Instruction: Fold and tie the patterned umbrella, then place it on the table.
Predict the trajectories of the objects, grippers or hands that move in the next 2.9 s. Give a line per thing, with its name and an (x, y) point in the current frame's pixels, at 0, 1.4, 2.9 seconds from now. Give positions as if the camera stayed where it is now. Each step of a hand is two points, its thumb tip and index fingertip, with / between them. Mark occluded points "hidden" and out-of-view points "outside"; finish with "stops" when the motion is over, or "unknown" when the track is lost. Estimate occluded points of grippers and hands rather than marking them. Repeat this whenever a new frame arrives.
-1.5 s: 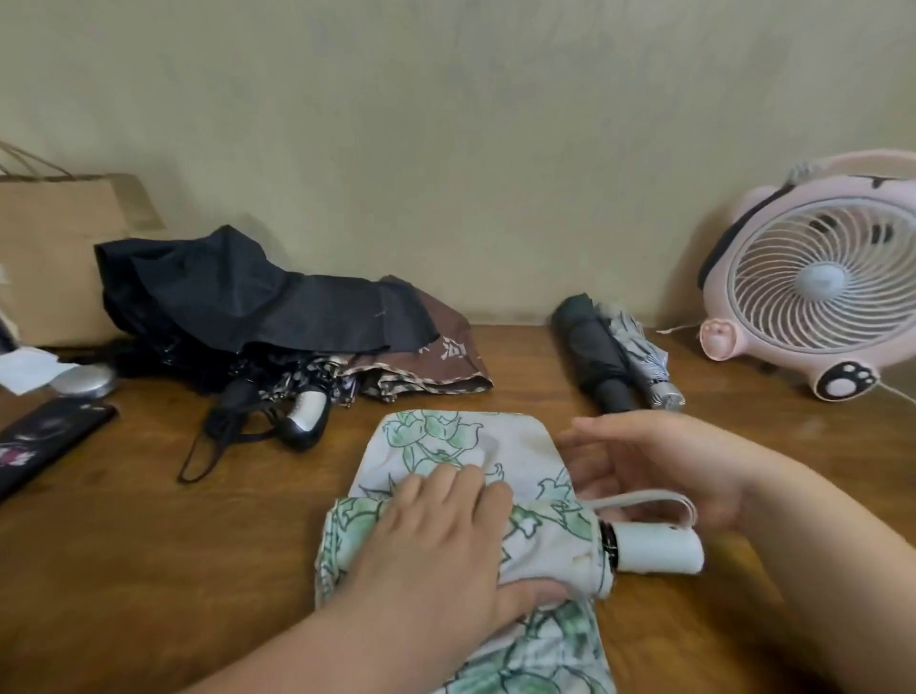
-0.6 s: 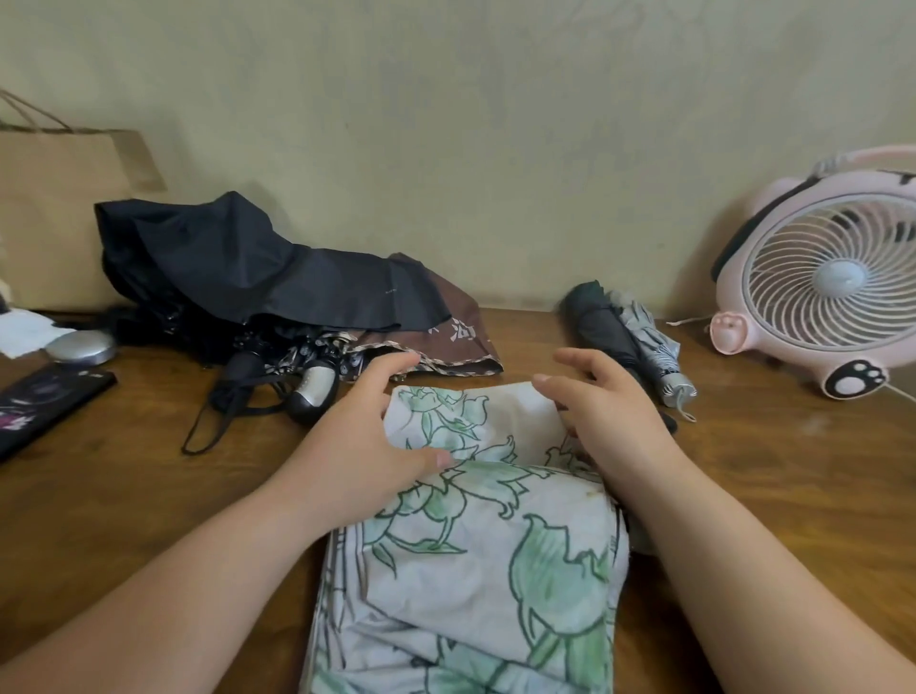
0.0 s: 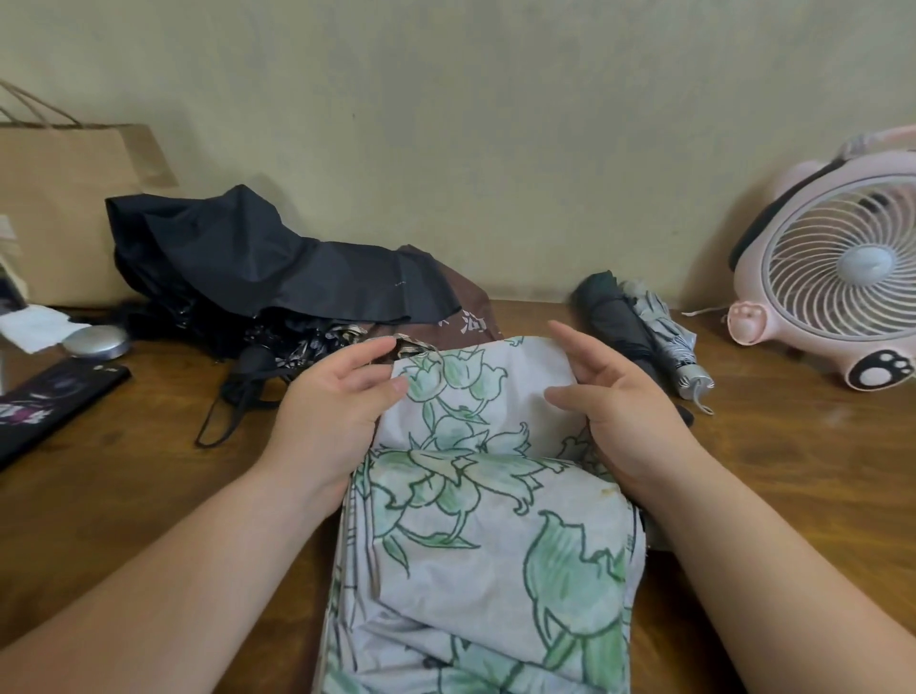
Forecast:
white umbrella with green floral pattern: (490, 515) (491, 521) (487, 613)
left hand: (405, 383)/(397, 337) (447, 472)/(459, 425) (508, 546)/(524, 438)
right hand: (554, 402)/(547, 330) (566, 374)/(571, 376) (466, 571)/(454, 480)

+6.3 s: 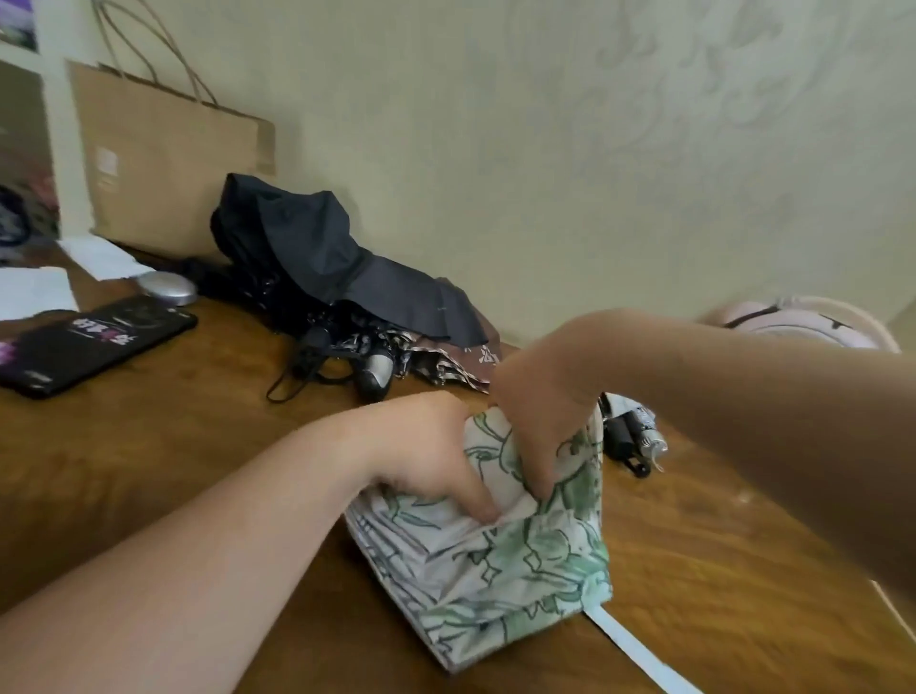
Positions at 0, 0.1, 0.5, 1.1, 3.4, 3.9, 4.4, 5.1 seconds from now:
white umbrella with green floral pattern: (498, 522) (510, 508) (497, 530) (512, 532) (520, 493) (532, 475) (546, 503) (535, 492)
left hand: (509, 531)/(498, 479) (530, 517)/(492, 459) (528, 542)/(491, 490) (518, 577)/(496, 518) (527, 523)/(514, 516) (536, 467)/(525, 471) (538, 489)/(506, 493) (521, 511)/(513, 485)

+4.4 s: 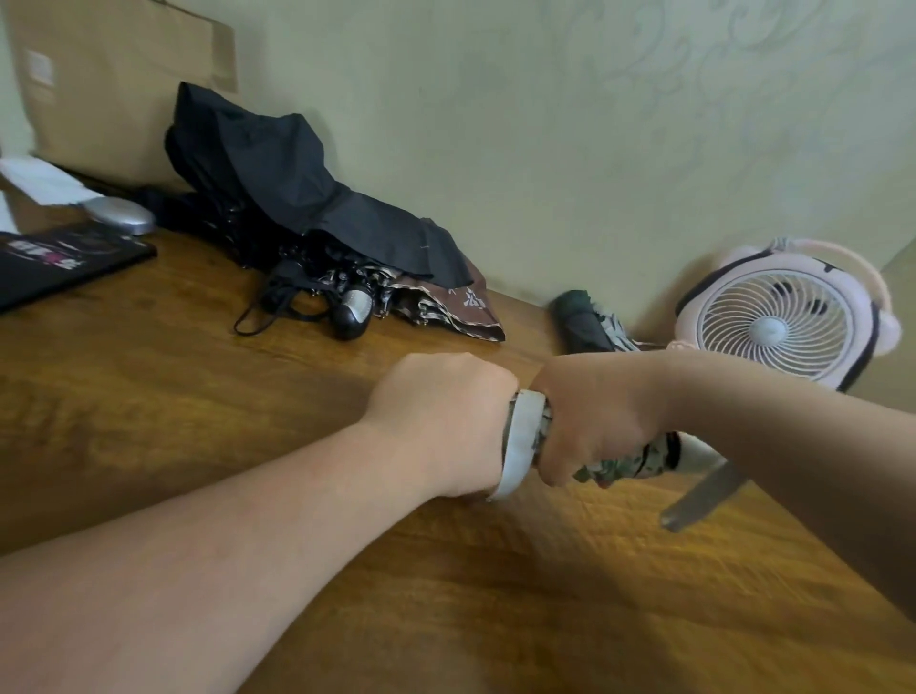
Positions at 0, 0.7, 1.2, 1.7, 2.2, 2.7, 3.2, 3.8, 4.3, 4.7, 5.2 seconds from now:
white umbrella with green floral pattern: (527, 429) (516, 421) (530, 390) (522, 354) (484, 360) (501, 317) (498, 319) (513, 343) (502, 352) (504, 381) (524, 403)
left hand: (519, 417)/(485, 419) (502, 441)/(494, 415) (499, 430)/(517, 408) (501, 404)/(517, 390) (495, 417)/(496, 378) (522, 395)/(524, 330) (514, 396)/(521, 331) (522, 416)/(534, 348) (513, 415)/(514, 372) (557, 419)/(537, 389) (570, 387)/(541, 448)
right hand: (547, 484)/(558, 466) (540, 448)/(541, 420) (551, 437)/(569, 421) (492, 392)/(492, 421) (508, 318)/(507, 366) (520, 346)/(518, 361) (520, 340)/(520, 349) (523, 353)/(514, 344) (513, 343)/(492, 323) (511, 351)/(493, 338) (541, 338)/(482, 340)

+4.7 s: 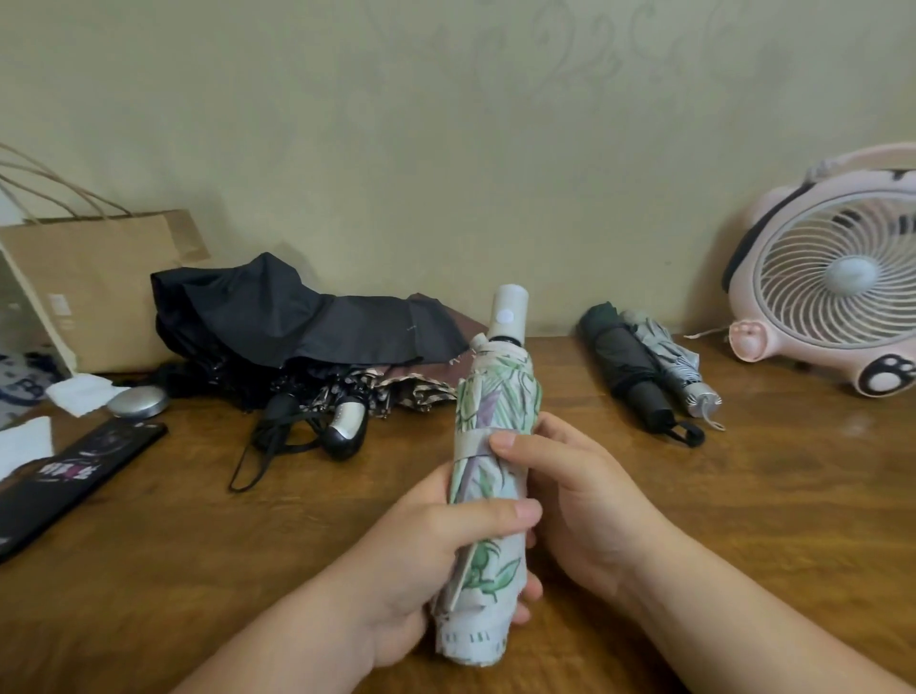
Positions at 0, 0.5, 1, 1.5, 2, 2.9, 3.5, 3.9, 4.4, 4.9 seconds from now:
white umbrella with green floral pattern: (491, 479) (502, 517) (498, 493) (431, 530) (431, 429) (387, 425) (358, 455) (298, 497) (368, 472) (364, 538)
left hand: (553, 522)/(538, 473) (547, 485)/(546, 565) (566, 527)/(529, 532) (464, 587)/(427, 529) (437, 475)/(429, 361) (441, 411)/(435, 361) (370, 367)/(378, 367) (280, 381)/(296, 382) (392, 367)/(401, 363) (370, 364)/(348, 412)
right hand: (485, 443)/(476, 422) (486, 439)/(448, 441) (532, 392)/(493, 389) (652, 333)/(669, 312) (455, 504)/(482, 473) (412, 549)/(389, 571) (393, 574)/(417, 485) (372, 682)/(384, 649) (350, 576)/(408, 488) (380, 672)/(375, 647)

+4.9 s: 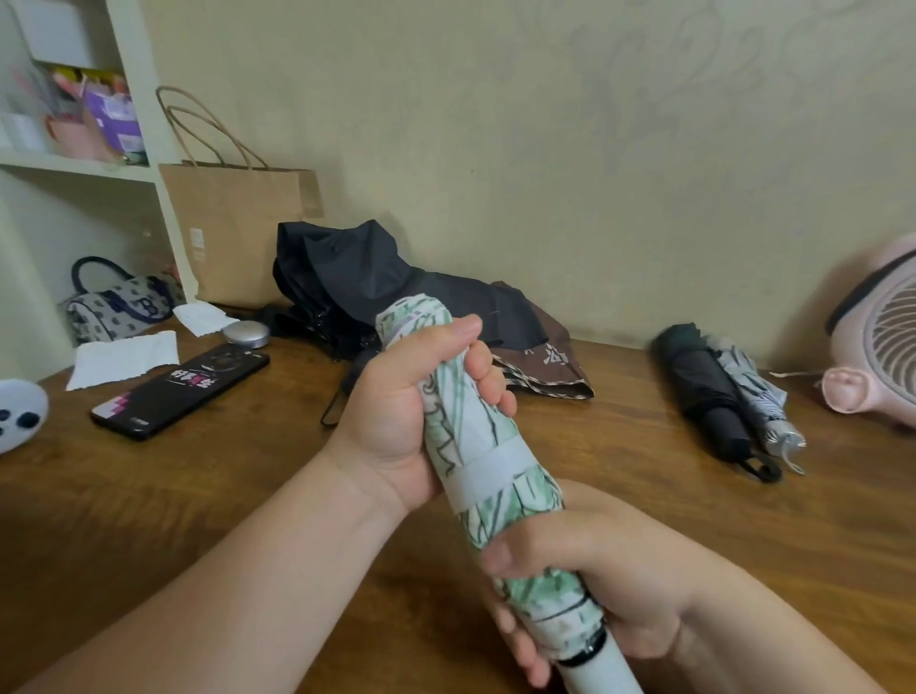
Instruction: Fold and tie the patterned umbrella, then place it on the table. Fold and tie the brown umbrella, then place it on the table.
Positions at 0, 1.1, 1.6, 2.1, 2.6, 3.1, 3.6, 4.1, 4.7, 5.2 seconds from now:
white umbrella with green floral pattern: (490, 472) (441, 406) (561, 314) (674, 384) (672, 372) (656, 370) (667, 357) stops
brown umbrella with plaid trim: (537, 361) (537, 361) (537, 361) (537, 361) (537, 361) (537, 361) (537, 361) (578, 396) (598, 263) (694, 174)
loose black umbrella: (369, 286) (369, 286) (369, 286) (369, 286) (369, 286) (369, 286) (384, 292) (429, 335) (371, 297) (378, 291)
left hand: (495, 331)/(475, 367) (429, 329)/(414, 334) (594, 398)/(542, 353) (588, 480)/(604, 484) (574, 471)/(588, 482) (430, 373)/(423, 369) (459, 388)/(422, 389) (579, 452)/(525, 477) (421, 401)/(408, 351) (434, 326)/(447, 324)
right hand: (473, 591)/(458, 576) (489, 489)/(511, 435) (548, 418)/(555, 428) (668, 441)/(704, 433) (685, 418)/(696, 425) (667, 405)/(690, 421) (567, 445)/(585, 447) (541, 425)/(518, 440) (596, 385)/(619, 365) (685, 380)/(699, 334)

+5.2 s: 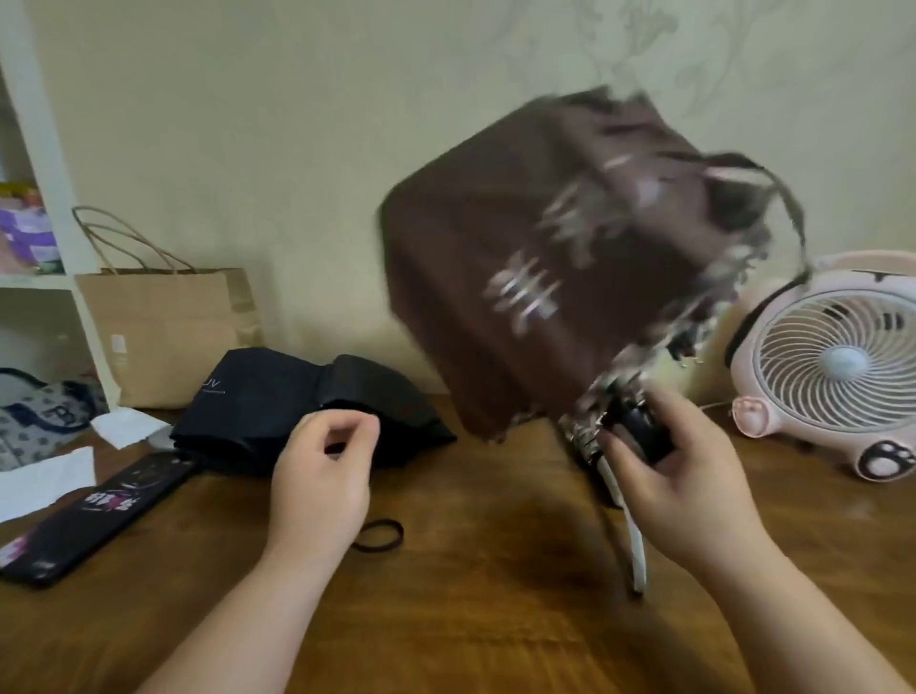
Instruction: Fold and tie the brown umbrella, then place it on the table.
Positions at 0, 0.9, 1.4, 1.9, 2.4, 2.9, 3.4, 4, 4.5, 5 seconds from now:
brown umbrella with plaid trim: (565, 272) (504, 444) (468, 452) (448, 497) (435, 495) (539, 546) (551, 572) (577, 558) (645, 559) (686, 590)
left hand: (365, 417)/(377, 414) (459, 534)/(441, 415) (395, 408)/(365, 367) (368, 409)/(376, 364) (219, 390)/(208, 361) (209, 253)/(215, 272) (556, 519)/(531, 288) (453, 430)/(490, 332) (413, 467)/(391, 427) (400, 543)/(337, 524)
right hand: (598, 441)/(600, 400) (619, 493)/(617, 467) (595, 498)/(610, 496) (568, 554)/(587, 494) (579, 520)/(591, 482) (521, 320)/(578, 326) (516, 326)/(595, 349) (625, 349)/(569, 343) (635, 355)/(635, 354) (633, 374)/(618, 370)

